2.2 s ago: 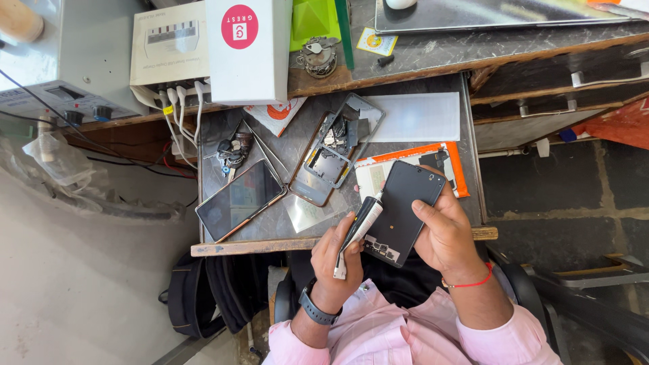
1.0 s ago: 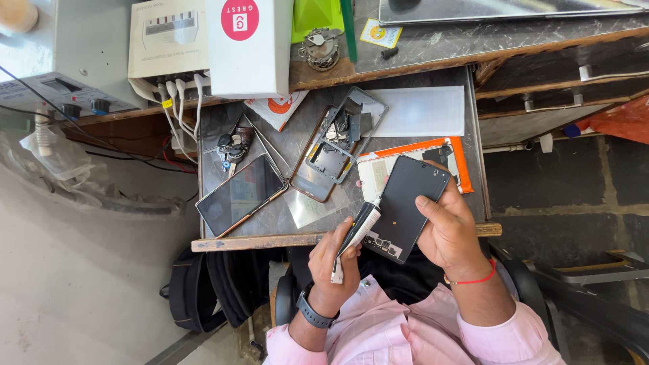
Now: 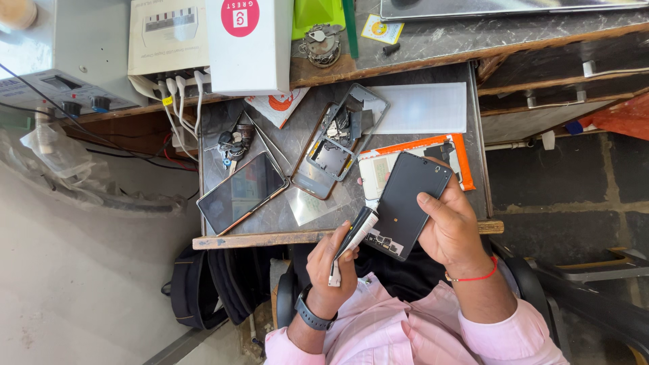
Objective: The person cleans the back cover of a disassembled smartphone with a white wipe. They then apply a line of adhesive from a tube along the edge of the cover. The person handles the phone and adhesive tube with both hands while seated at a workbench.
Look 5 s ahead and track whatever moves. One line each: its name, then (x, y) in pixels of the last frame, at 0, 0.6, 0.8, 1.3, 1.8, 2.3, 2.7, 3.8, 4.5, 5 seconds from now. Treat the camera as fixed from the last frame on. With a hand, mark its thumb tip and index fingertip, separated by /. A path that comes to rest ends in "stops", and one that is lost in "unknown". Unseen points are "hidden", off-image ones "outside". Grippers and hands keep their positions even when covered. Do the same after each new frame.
black and white adhesive tube: (353, 238) (351, 242) (350, 244) (349, 247) (347, 251) (346, 254) (345, 257) (341, 263) stops
left hand: (349, 244)/(346, 220) (347, 248)/(344, 225) (346, 250)/(342, 227) (345, 254)/(342, 231) (343, 258)/(340, 234) (342, 261)/(339, 238) (341, 263)/(338, 241) (337, 268)/(335, 246) (332, 279)/(331, 253) (338, 273)/(334, 249)
right hand: (417, 194)/(409, 162) (416, 194)/(411, 160) (416, 195)/(411, 161) (417, 194)/(412, 162) (420, 194)/(419, 159) stops

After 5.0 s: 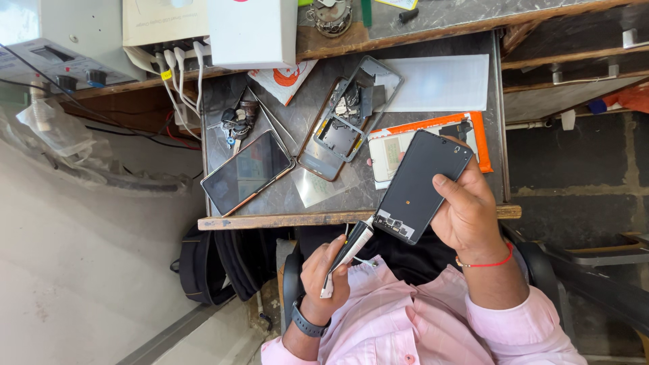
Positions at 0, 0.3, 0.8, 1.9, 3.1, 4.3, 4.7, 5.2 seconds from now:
black smartphone panel: (423, 187) (425, 186) (425, 186) (425, 185) (427, 183) (456, 168) stops
black and white adhesive tube: (347, 252) (346, 254) (350, 252) (348, 255) (345, 257) (363, 240) stops
left hand: (345, 258)/(341, 234) (343, 261)/(341, 237) (346, 257)/(342, 235) (344, 258)/(342, 236) (341, 262)/(340, 239) (359, 249)/(357, 225) stops
right hand: (435, 177)/(433, 140) (436, 177)/(438, 140) (434, 177)/(426, 143) (435, 176)/(426, 144) (437, 174)/(427, 143) (469, 165)/(482, 124) stops

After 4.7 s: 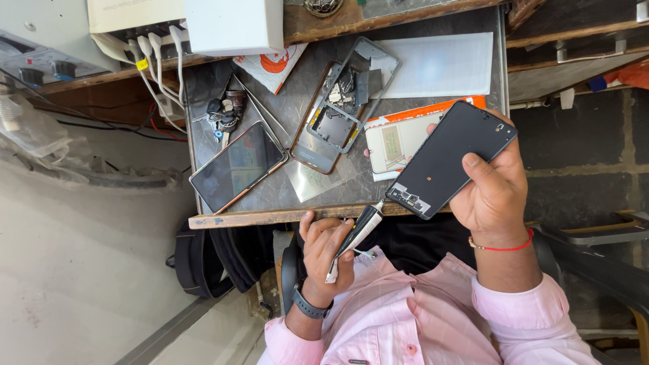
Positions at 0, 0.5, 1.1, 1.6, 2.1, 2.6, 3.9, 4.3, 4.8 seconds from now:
black and white adhesive tube: (356, 236) (361, 238) (360, 238) (359, 236) (362, 239) (367, 241) (375, 244) (377, 245) (381, 247)
left hand: (352, 245)/(350, 220) (354, 247)/(353, 222) (354, 246)/(353, 221) (354, 244)/(353, 220) (358, 247)/(356, 222) (363, 249)/(362, 224) (372, 253)/(368, 227) (375, 254)/(372, 229) (379, 256)/(376, 230)

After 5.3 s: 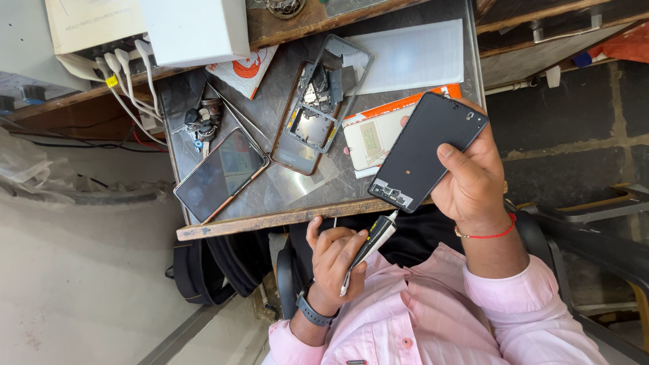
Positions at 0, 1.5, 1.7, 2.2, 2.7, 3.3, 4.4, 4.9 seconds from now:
black and white adhesive tube: (370, 247) (376, 250) (377, 250) (380, 249) (381, 249) (385, 246) stops
left hand: (368, 257)/(363, 229) (375, 261)/(370, 233) (375, 262)/(372, 234) (377, 260)/(374, 232) (378, 258)/(375, 231) (380, 256)/(377, 229) (384, 254)/(381, 225) (384, 253)/(381, 224)
right hand: (440, 147)/(448, 104) (441, 148)/(448, 103) (441, 148)/(449, 102) (444, 147)/(448, 101) (486, 141)/(448, 105) (510, 135)/(444, 103) stops

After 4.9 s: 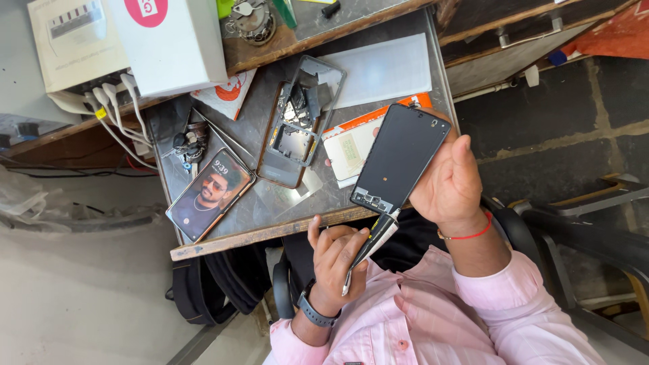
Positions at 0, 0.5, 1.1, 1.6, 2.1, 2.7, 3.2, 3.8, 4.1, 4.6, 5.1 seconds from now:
black and white adhesive tube: (371, 245) (373, 244) (374, 241) (375, 240) (376, 238) (378, 237) (376, 239) (380, 236) (381, 234) (376, 240) (381, 236)
left hand: (367, 254)/(364, 228) (367, 252)/(365, 226) (370, 249)/(367, 223) (372, 248)/(368, 222) (374, 248)/(370, 220) (375, 247)/(372, 218) (374, 248)/(370, 220) (376, 246)/(373, 216) (376, 244)/(373, 215) (374, 248)/(371, 221) (377, 245)/(374, 215)

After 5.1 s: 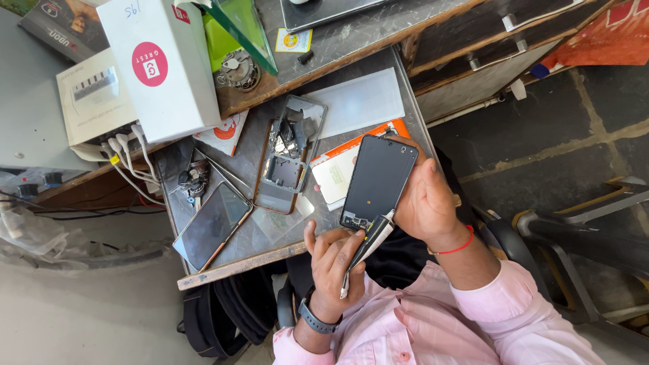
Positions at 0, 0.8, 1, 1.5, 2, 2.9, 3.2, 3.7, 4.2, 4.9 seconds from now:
black and white adhesive tube: (367, 247) (368, 242) (369, 241) (370, 240) (371, 238) (373, 234) (373, 233) (374, 231) (374, 229) (376, 226)
left hand: (363, 256)/(360, 228) (365, 252)/(361, 224) (366, 252)/(361, 224) (366, 249)/(362, 221) (366, 247)/(362, 219) (368, 244)/(364, 217) (369, 243)/(365, 215) (370, 242)/(365, 214) stops

